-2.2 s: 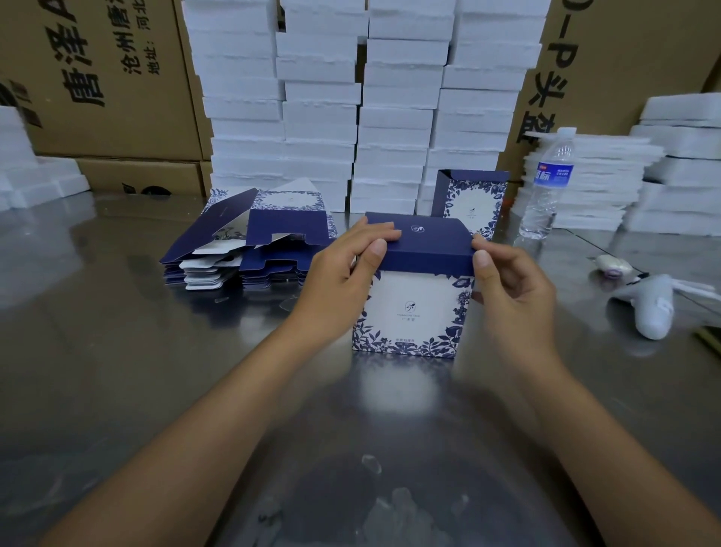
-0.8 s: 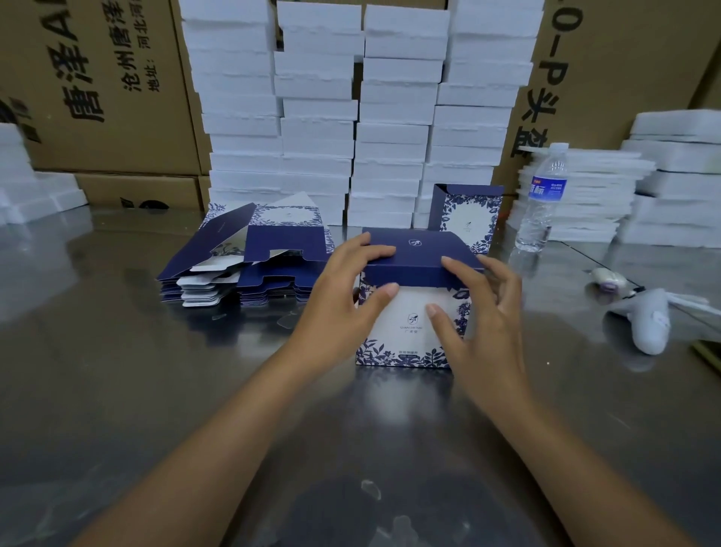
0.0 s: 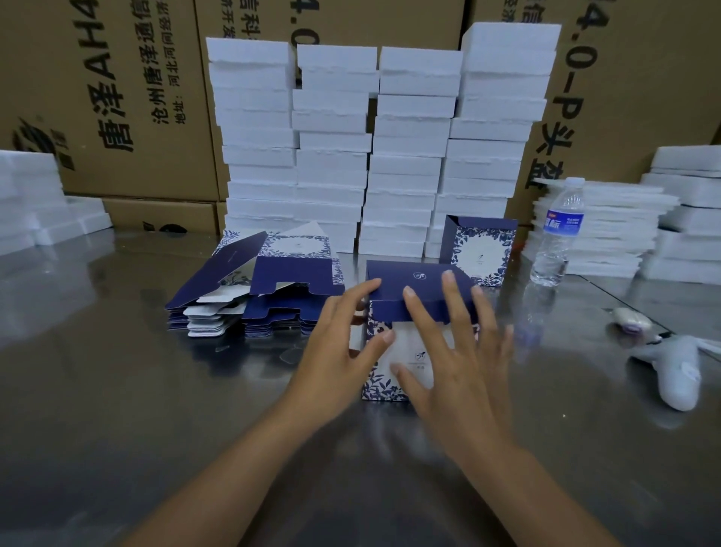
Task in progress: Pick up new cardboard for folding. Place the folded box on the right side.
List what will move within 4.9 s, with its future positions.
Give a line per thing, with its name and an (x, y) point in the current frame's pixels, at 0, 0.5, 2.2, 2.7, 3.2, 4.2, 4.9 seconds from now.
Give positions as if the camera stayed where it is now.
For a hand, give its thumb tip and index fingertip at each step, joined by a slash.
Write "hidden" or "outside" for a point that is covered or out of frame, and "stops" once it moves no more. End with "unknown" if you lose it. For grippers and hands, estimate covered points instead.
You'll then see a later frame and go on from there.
folded navy floral box: (419, 332) (433, 324) (420, 246) (430, 239) stops
navy floral cardboard box blank: (264, 268) (264, 268) (264, 268) (264, 268) (268, 268) (414, 311) (406, 330)
left hand: (392, 329)/(385, 278) (379, 352)/(379, 312) unknown
right hand: (395, 371)/(414, 287) (407, 387)/(432, 292) (429, 270)/(450, 267) (404, 274)/(402, 263) (319, 250)/(320, 263) (500, 339)/(478, 348) (495, 340)/(487, 373)

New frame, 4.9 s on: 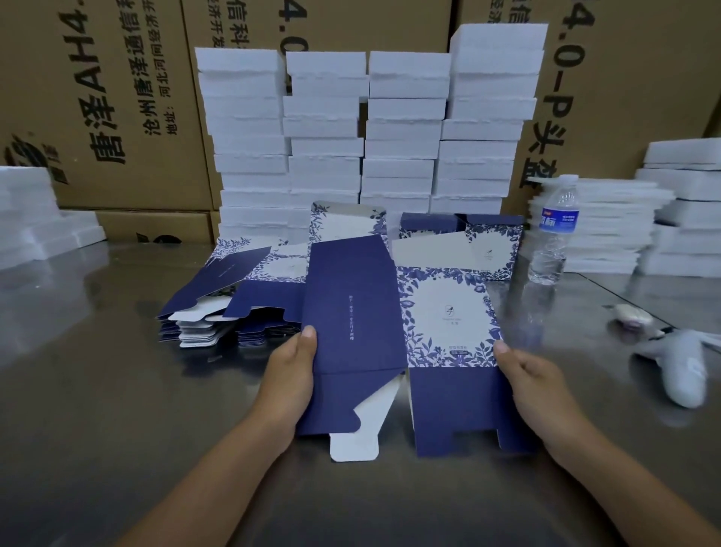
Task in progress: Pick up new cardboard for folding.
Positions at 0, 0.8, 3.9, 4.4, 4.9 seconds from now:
navy floral cardboard box blank: (402, 333) (406, 361) (414, 415) (422, 410) (407, 393)
left hand: (308, 321)/(338, 339) (309, 330)/(324, 356) (344, 354)/(334, 343) (305, 324)/(320, 352) (295, 325)/(310, 347)
right hand: (492, 340)/(486, 374) (492, 341)/(486, 369) (503, 334)/(482, 347) (495, 339)/(487, 367) (486, 342)/(481, 377)

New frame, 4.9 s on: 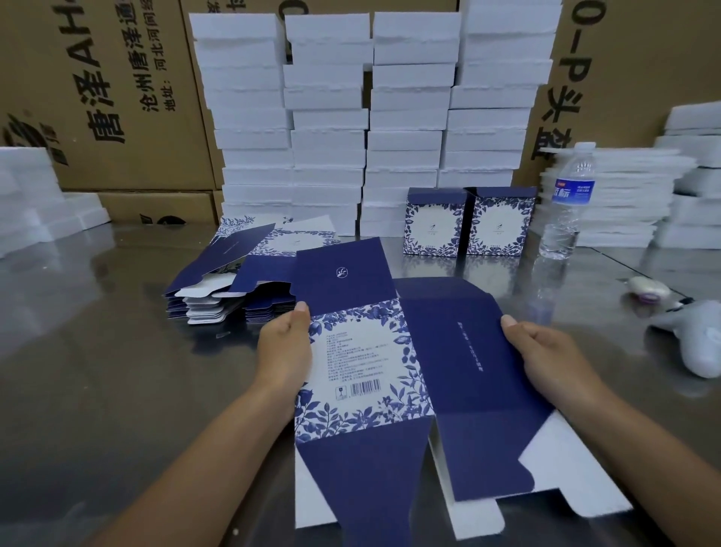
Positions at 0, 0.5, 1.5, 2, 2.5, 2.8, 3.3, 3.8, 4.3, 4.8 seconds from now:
navy floral cardboard box blank: (417, 367) (424, 356) (409, 329) (425, 315) (425, 307) (426, 302) (400, 312) (423, 304) (406, 297) (421, 299)
left hand: (303, 299)/(319, 320) (310, 302)/(302, 335) (304, 299)/(310, 328) (317, 305)/(325, 337) (315, 299)/(330, 327) (323, 301)/(336, 333) (329, 297)/(352, 318) (346, 360)/(360, 294) (378, 349)/(358, 294) (366, 313)/(362, 306)
right hand: (499, 314)/(493, 349) (512, 309)/(509, 341) (502, 317)/(487, 349) (521, 310)/(514, 342) (518, 307)/(501, 343) (518, 307)/(502, 342) (454, 352)/(458, 316) (480, 321)/(463, 316) (470, 316)/(478, 365) (493, 306)/(478, 347)

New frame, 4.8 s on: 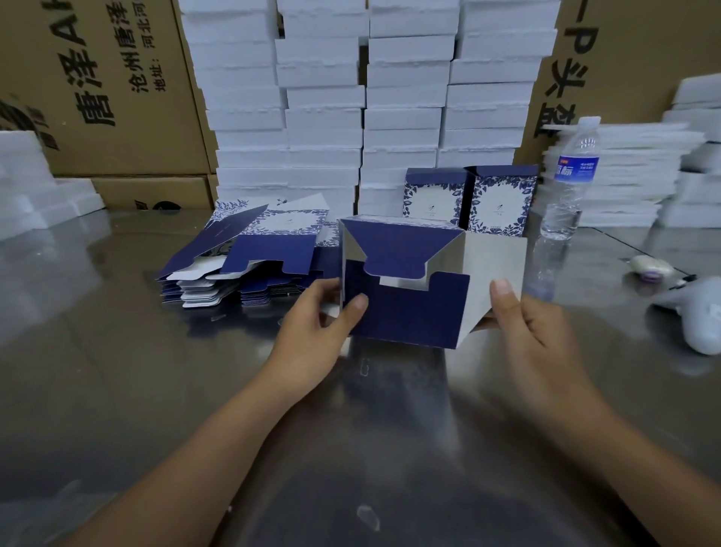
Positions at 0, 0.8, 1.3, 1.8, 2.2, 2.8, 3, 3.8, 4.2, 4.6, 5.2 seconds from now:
navy floral cardboard box blank: (417, 277) (424, 240) (416, 227) (417, 237) (400, 234) (410, 250) (409, 253) (421, 278) (424, 286) (399, 288) (426, 292)
left hand: (361, 293)/(357, 286) (374, 294)/(381, 304) (377, 316)/(367, 341) (413, 307)/(404, 350) (414, 314)/(417, 352) (412, 316)/(409, 350) (404, 303)/(411, 346) (367, 306)/(352, 318) (418, 315)/(365, 229) (393, 281)/(358, 255) (408, 296)/(388, 259)
right hand: (490, 282)/(475, 326) (482, 296)/(484, 336) (464, 298)/(465, 341) (445, 297)/(466, 352) (427, 310)/(451, 361) (441, 304)/(471, 356) (440, 304)/(474, 350) (456, 305)/(480, 348) (426, 320)/(452, 251) (500, 314)/(448, 272) (471, 293)/(472, 300)

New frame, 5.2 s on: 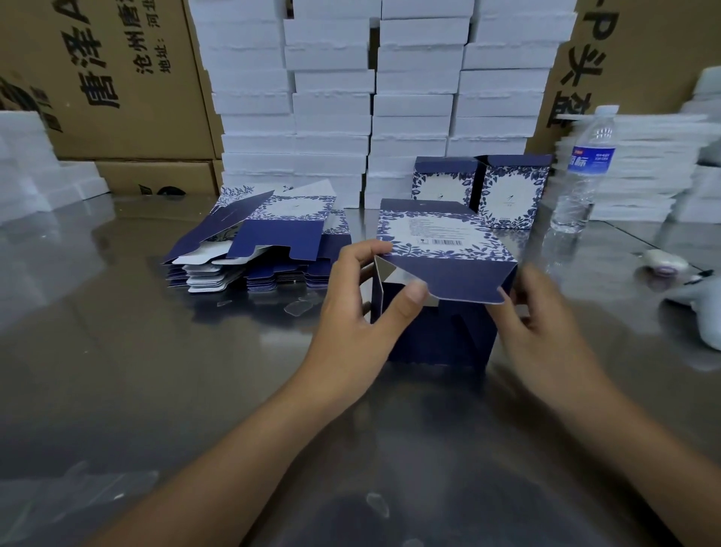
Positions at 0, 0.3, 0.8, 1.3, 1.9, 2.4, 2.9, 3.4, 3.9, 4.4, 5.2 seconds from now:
navy floral cardboard box blank: (439, 280) (448, 281) (436, 279) (434, 279) (436, 275) (412, 274) (413, 274) (439, 283) (436, 285) (463, 289) (461, 296)
left hand: (424, 282)/(401, 245) (436, 293)/(408, 251) (418, 274)/(395, 248) (400, 257)/(395, 247) (412, 291)/(394, 240) (379, 255)/(359, 236) (383, 247)/(360, 238) (414, 264)/(393, 241) (408, 259)/(392, 237) (448, 290)/(419, 246) (402, 278)/(367, 316)
right hand: (485, 282)/(484, 290) (498, 276)/(479, 284) (472, 305)/(509, 342) (463, 318)/(496, 358) (464, 328)/(486, 352) (450, 333)/(478, 350) (452, 327)/(487, 355) (469, 307)/(511, 343) (472, 300)/(500, 321) (490, 265)/(494, 258) (529, 268)/(492, 267)

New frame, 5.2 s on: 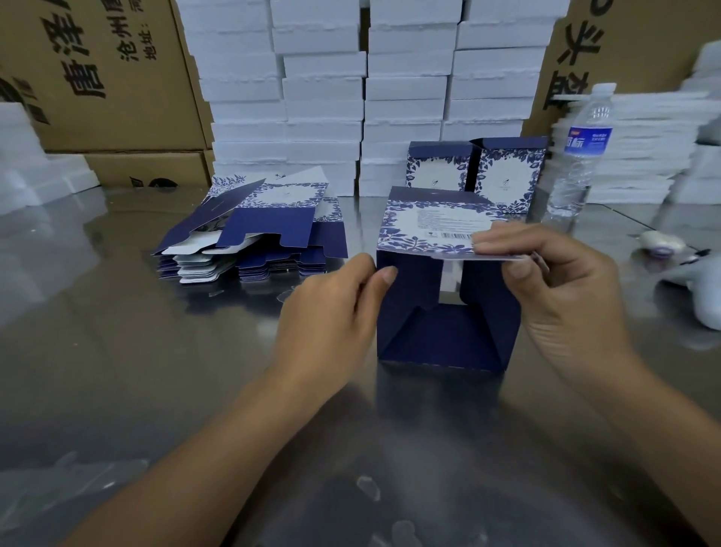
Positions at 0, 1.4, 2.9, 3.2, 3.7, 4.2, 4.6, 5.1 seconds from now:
navy floral cardboard box blank: (451, 277) (447, 277) (458, 275) (459, 278) (436, 290) (435, 288) (439, 287) (441, 285)
left hand: (391, 262)/(356, 301) (400, 305)/(363, 331) (413, 345)/(378, 344) (393, 256)/(376, 234) (421, 266)/(422, 258) (420, 262)/(420, 260) (399, 256)/(400, 254) (392, 253)/(399, 250)
right hand: (517, 245)/(481, 248) (504, 240)/(475, 244) (461, 269)/(465, 237) (465, 266)/(478, 233) (449, 264)/(448, 252) (452, 263)/(455, 250) (456, 260)/(455, 248) (466, 257)/(467, 241)

